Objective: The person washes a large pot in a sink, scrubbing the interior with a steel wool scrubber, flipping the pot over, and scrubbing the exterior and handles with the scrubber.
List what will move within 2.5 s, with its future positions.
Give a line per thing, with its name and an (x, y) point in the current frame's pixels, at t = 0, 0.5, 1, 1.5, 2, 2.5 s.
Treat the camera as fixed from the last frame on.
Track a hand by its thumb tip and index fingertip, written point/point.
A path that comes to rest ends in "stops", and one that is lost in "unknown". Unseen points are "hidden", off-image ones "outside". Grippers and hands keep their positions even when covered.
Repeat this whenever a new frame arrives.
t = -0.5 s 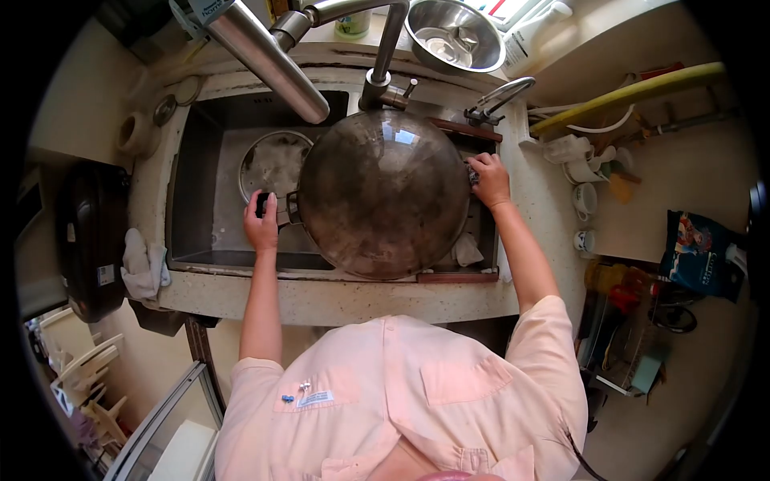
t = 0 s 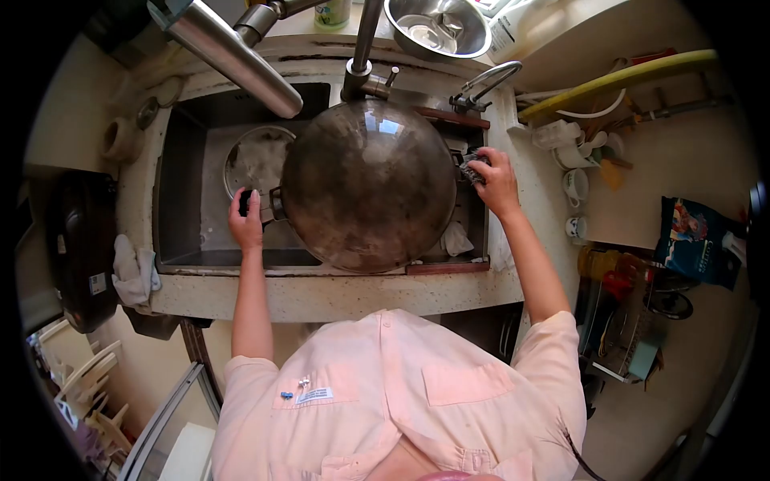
steel wool scrubber: (473, 167) (480, 152) (457, 179) (454, 174) (507, 233) (517, 217)
left hand: (252, 193)/(245, 189) (252, 194)/(245, 190) (253, 194)/(244, 190) (253, 193)/(242, 191) (253, 188)/(243, 184) (273, 197)/(267, 184)
right hand: (476, 177)/(474, 164) (478, 161)/(479, 151) (469, 192)/(464, 179) (461, 187)/(458, 175) (502, 207)/(512, 191) (378, 85)/(393, 62)

